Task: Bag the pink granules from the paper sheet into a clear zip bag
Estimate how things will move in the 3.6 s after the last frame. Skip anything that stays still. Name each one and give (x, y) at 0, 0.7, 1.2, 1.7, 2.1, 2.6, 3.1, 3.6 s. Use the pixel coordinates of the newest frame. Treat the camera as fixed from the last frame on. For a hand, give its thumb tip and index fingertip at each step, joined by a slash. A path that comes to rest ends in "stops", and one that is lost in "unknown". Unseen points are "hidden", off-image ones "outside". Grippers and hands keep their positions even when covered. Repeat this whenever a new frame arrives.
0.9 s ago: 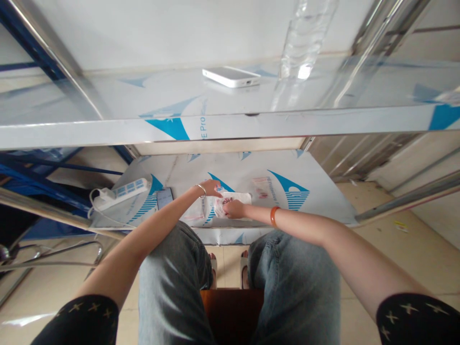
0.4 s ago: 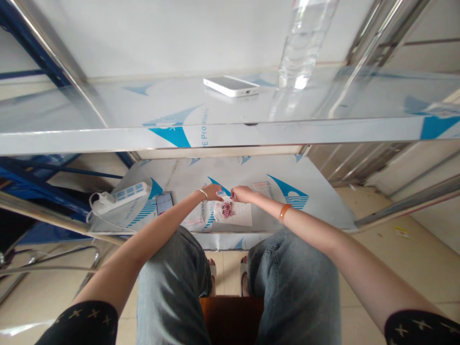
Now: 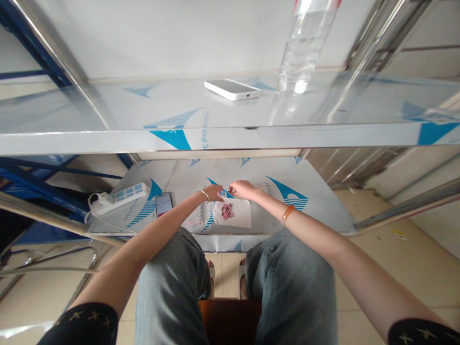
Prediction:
left hand: (222, 201)/(223, 193) (217, 198)/(227, 191) (220, 191)/(220, 191) stops
right hand: (230, 193)/(231, 193) (231, 196)/(227, 194) (233, 193)/(227, 193) (233, 189)/(226, 184) (229, 189)/(228, 190) stops

